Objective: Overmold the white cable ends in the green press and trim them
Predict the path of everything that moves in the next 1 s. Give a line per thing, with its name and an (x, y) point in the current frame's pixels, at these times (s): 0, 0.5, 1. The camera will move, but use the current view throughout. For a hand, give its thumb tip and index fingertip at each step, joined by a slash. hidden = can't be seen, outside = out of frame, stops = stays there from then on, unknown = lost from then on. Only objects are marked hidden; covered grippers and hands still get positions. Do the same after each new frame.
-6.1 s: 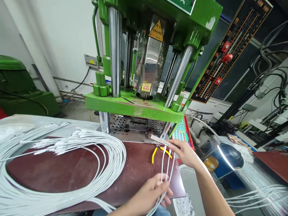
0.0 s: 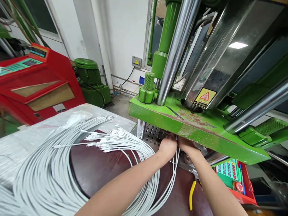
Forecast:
bunch of three white cables: (174, 171) (178, 179) (178, 179)
left hand: (144, 142)/(144, 140) (132, 138)/(133, 139) (127, 130)/(125, 128)

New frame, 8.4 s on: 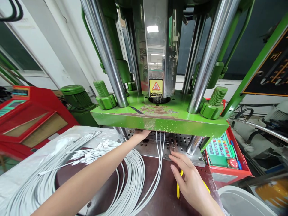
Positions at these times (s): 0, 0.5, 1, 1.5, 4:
white plastic scrap basin: (242, 203) (242, 203) (242, 203) (242, 203) outside
right hand: (145, 166)/(140, 156) (147, 162)/(141, 154) (146, 164)/(140, 156) (145, 163)/(140, 156) outside

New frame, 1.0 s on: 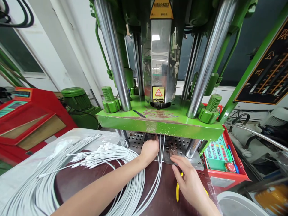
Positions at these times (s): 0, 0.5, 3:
white plastic scrap basin: (237, 206) (237, 206) outside
left hand: (128, 140)/(127, 137) (126, 139)/(127, 139) outside
right hand: (146, 167)/(140, 159) (145, 166)/(140, 159) outside

